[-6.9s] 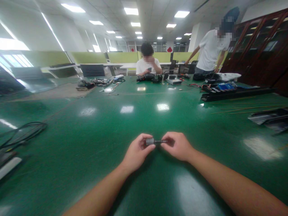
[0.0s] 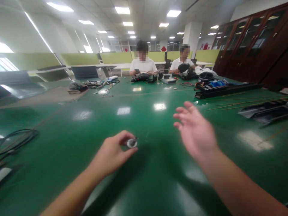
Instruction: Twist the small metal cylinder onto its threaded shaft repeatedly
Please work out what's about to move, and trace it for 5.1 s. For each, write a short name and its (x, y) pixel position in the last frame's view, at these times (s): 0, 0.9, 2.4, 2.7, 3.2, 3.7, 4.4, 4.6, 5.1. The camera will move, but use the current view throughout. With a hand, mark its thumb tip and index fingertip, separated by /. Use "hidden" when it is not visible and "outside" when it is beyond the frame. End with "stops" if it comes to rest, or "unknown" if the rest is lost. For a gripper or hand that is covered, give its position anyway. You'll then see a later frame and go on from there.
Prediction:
small metal cylinder with shaft: (132, 143) (148, 140) (149, 142) (149, 142) (149, 142) (148, 143) (147, 141) stops
left hand: (136, 149)/(134, 143) (150, 144)/(150, 139) (153, 146)/(151, 142) (151, 145)/(151, 141) (151, 147)/(150, 141) (151, 147)/(149, 142) (150, 146)/(147, 140) (149, 145)/(146, 139) (149, 144)/(145, 138)
right hand: (174, 117)/(176, 107) (158, 146)/(153, 136) (155, 145)/(154, 145) (154, 146)/(154, 145) (155, 146)/(155, 144) (155, 146)/(155, 145) (154, 144)/(156, 143) stops

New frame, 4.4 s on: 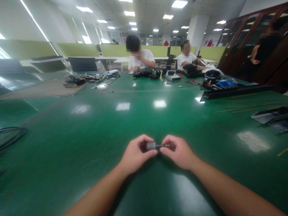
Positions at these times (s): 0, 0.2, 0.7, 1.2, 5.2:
right hand: (162, 149)/(163, 148) (162, 149)/(163, 148) (162, 147)/(164, 147) (164, 146)/(165, 146) (154, 164)/(155, 159)

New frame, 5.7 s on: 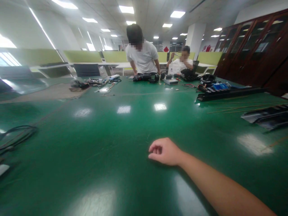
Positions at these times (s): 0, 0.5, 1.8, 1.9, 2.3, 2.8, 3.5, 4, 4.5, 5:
right hand: (149, 158)/(150, 154) (150, 157)/(151, 154) (155, 155)/(153, 156) (155, 155)/(153, 156) (155, 155)/(153, 156) (157, 148)/(154, 147) (156, 150)/(152, 144) (155, 151)/(151, 147) stops

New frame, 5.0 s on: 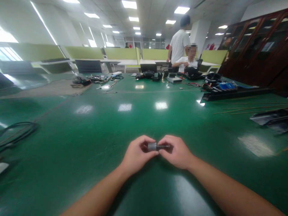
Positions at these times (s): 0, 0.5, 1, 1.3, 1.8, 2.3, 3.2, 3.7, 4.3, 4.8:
left hand: (158, 152)/(154, 144) (158, 152)/(155, 144) (159, 152)/(154, 145) (158, 152)/(154, 145) (159, 152)/(154, 145) (158, 152)/(154, 144) (158, 151)/(152, 143) (156, 150)/(151, 142) (156, 150)/(151, 141) (155, 149)/(150, 140)

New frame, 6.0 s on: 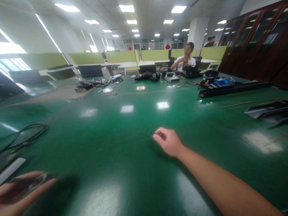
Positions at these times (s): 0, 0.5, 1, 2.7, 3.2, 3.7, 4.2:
small metal cylinder with shaft: hidden hidden hidden hidden hidden (89, 154) (150, 139)
right hand: (154, 136)/(155, 138) (153, 137)/(154, 139) (152, 144)/(154, 144) (151, 154)/(151, 151) (151, 155)/(151, 151) (151, 154)/(151, 151) (158, 145)/(153, 138)

